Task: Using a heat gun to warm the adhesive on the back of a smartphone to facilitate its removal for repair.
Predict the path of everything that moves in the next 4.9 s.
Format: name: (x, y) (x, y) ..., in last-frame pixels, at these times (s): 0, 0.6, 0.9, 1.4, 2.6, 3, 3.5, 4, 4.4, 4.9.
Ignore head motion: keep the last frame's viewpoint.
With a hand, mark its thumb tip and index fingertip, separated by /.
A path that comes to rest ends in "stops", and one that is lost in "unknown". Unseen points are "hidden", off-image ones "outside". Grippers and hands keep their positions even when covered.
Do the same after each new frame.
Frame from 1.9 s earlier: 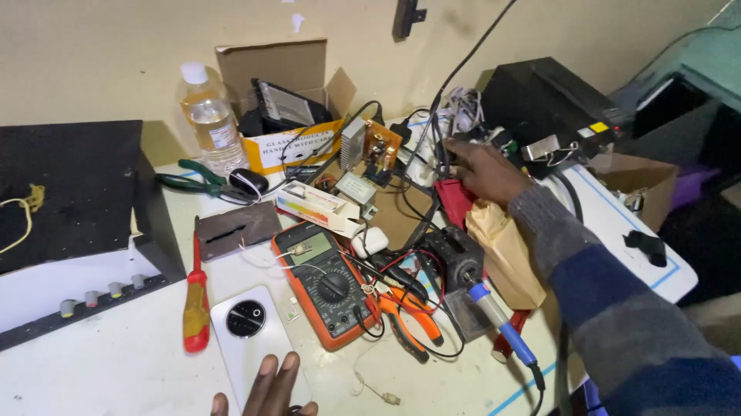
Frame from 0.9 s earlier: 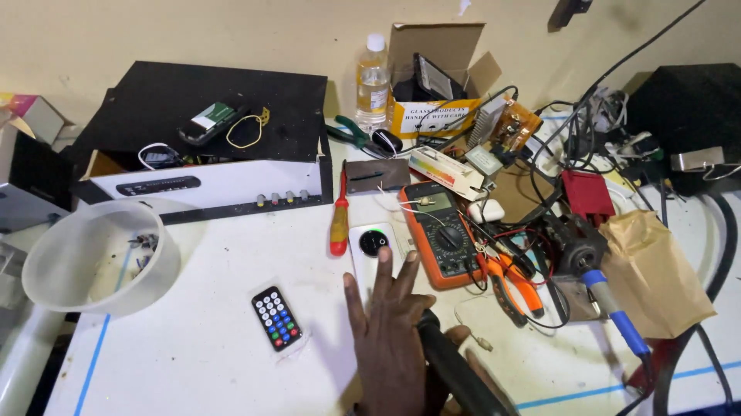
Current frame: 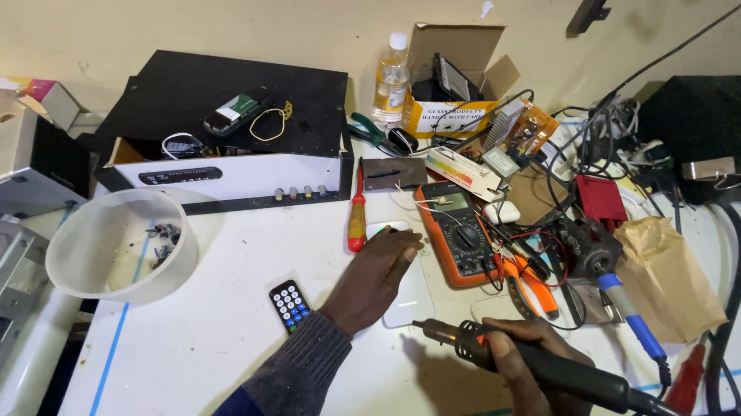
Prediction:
black hot air gun: (527, 362) (527, 329) (525, 347) (490, 249) (523, 298) (540, 339) (538, 340) (532, 352) (545, 351) (521, 316)
left hand: (413, 251)/(426, 246) (403, 265)/(416, 240) (397, 259)/(404, 230) (386, 255)/(396, 223) (378, 258)/(398, 225) (399, 262)/(396, 227) (388, 259)/(394, 230) (396, 262)/(402, 232) (388, 261)/(402, 231) (386, 260)/(399, 231)
right hand: (500, 337)/(487, 322) (497, 309)/(491, 303) (487, 323)/(478, 322) (458, 234)/(466, 231) (495, 277)/(491, 271) (506, 317)/(500, 309) (502, 318)/(496, 316) (497, 330)/(497, 317) (515, 328)/(506, 323) (494, 305)/(497, 286)

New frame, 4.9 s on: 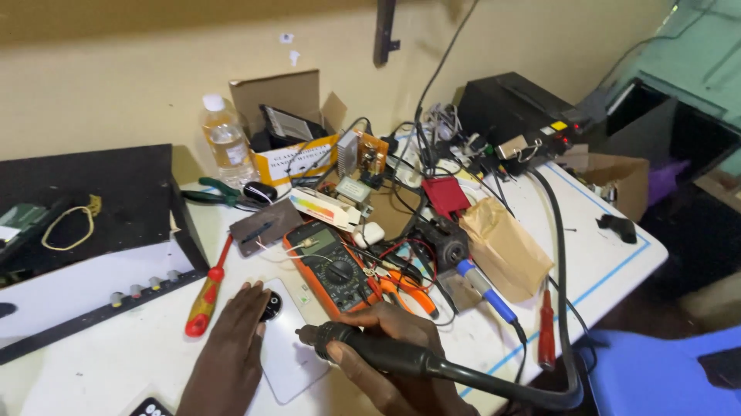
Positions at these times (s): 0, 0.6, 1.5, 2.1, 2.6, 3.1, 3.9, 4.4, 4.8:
black hot air gun: (370, 350) (352, 339) (383, 353) (393, 359) (393, 369) (357, 304) (311, 287) (309, 287) (353, 306)
left hand: (263, 326)/(271, 290) (240, 345)/(263, 286) (237, 345)/(262, 289) (284, 339)/(262, 289) (289, 340)/(261, 290) (285, 338)/(262, 290) (229, 334)/(242, 279) (236, 334)/(239, 281) (238, 336)/(242, 281)
right hand: (341, 351)/(345, 327) (316, 333)/(322, 312) (353, 349)/(353, 341) (353, 357)/(359, 344) (350, 368)/(356, 363) (322, 300)/(330, 291) (276, 285)/(288, 274) (274, 282)/(288, 268) (319, 302)/(327, 296)

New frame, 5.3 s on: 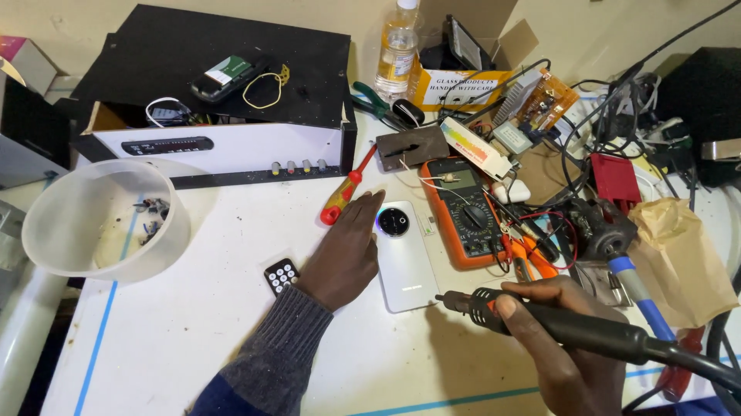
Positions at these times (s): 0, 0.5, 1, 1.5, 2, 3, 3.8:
black hot air gun: (546, 324) (476, 282) (453, 234) (507, 339) (508, 346) (532, 303) (480, 211)
right hand: (505, 301)/(504, 296) (440, 266)/(444, 259) (421, 219)/(427, 214) (467, 319)/(463, 310) (470, 326)/(466, 318) (497, 279)/(496, 273) (450, 191)/(459, 191)

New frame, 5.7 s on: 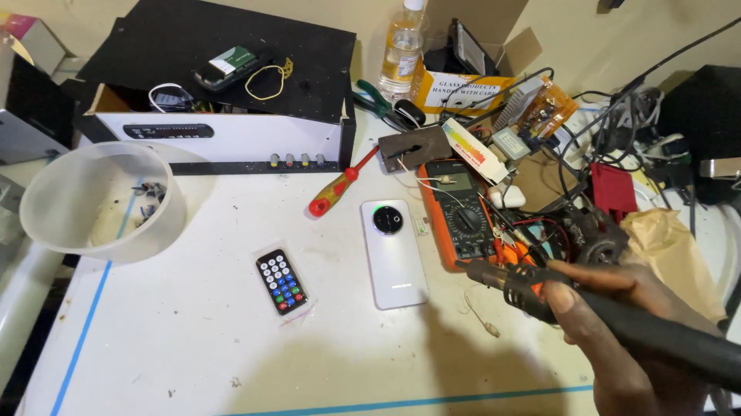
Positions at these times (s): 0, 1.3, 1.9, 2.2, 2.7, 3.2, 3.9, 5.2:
black hot air gun: (602, 318) (509, 362) (429, 252) (422, 243) (442, 246) (429, 248) (490, 307) (423, 247)
left hand: (476, 410)/outside (353, 202)/(365, 188) (255, 150)/(294, 167) (259, 151)/(298, 167) (260, 150)/(295, 169) (270, 154)/(302, 170) (281, 159)/(311, 175) (279, 159)/(307, 175)
right hand: (563, 288)/(553, 271) (456, 316)/(456, 306) (400, 234)/(409, 232) (392, 227)/(399, 222) (415, 225)/(424, 224) (398, 230)/(413, 227) (461, 284)/(464, 278) (398, 230)/(406, 223)

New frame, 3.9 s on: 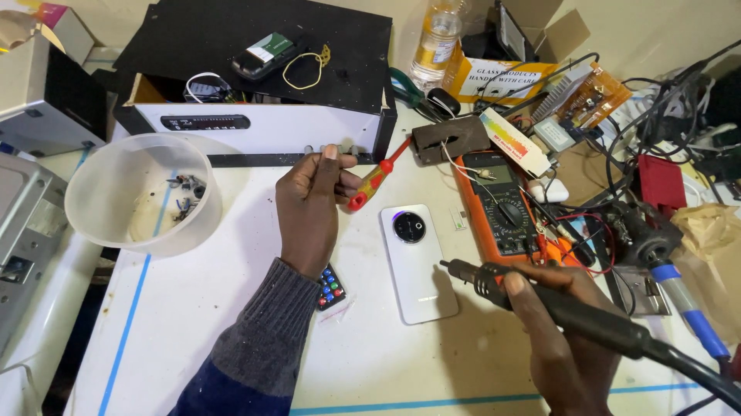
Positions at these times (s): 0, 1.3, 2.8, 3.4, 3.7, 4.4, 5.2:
black hot air gun: (549, 304) (477, 241) (582, 360) (590, 369) (585, 366) (587, 335) (541, 259)
left hand: (328, 149)/(356, 165) (326, 149)/(352, 165) (358, 161)/(379, 176) (446, 311)/(447, 226) (449, 297)/(449, 230) (412, 236)/(429, 208) (385, 212)/(408, 183)
right hand: (518, 280)/(517, 273) (452, 223)/(457, 215) (556, 331)/(545, 320) (562, 335)/(554, 329) (555, 332)/(550, 328) (547, 308)/(544, 303) (511, 231)/(513, 231)

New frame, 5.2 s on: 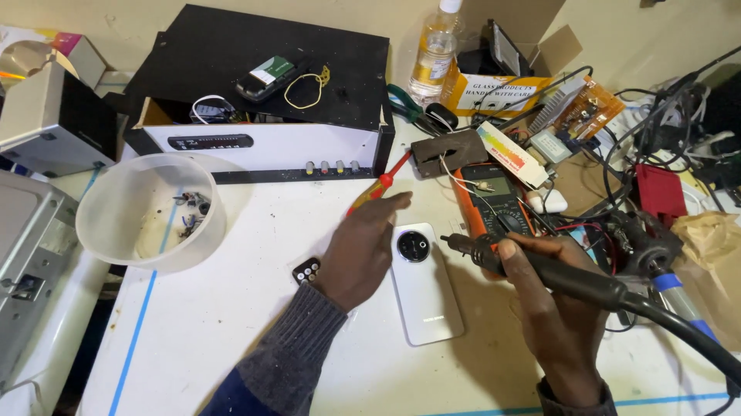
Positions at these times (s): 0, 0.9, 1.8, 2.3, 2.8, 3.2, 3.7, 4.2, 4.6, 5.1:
black hot air gun: (538, 269) (502, 261) (510, 294) (485, 273) (543, 355) (545, 374) (548, 385) (558, 396) (592, 381) (556, 310)
left hand: (385, 225)/(407, 196) (325, 207)/(349, 202) (330, 209)/(355, 204) (327, 209)/(351, 203) (332, 212)/(356, 205) (334, 212)/(357, 207) (338, 214)/(363, 206) (363, 218)/(388, 207) (357, 214)/(382, 204) (356, 214)/(380, 204)
right hand: (508, 243)/(511, 242) (472, 240)/(478, 236) (476, 272)/(475, 266) (456, 260)/(457, 247) (505, 337)/(493, 327) (500, 355)/(489, 343) (504, 353)/(493, 338) (509, 363)/(506, 345) (533, 345)/(534, 336) (518, 285)/(516, 274)

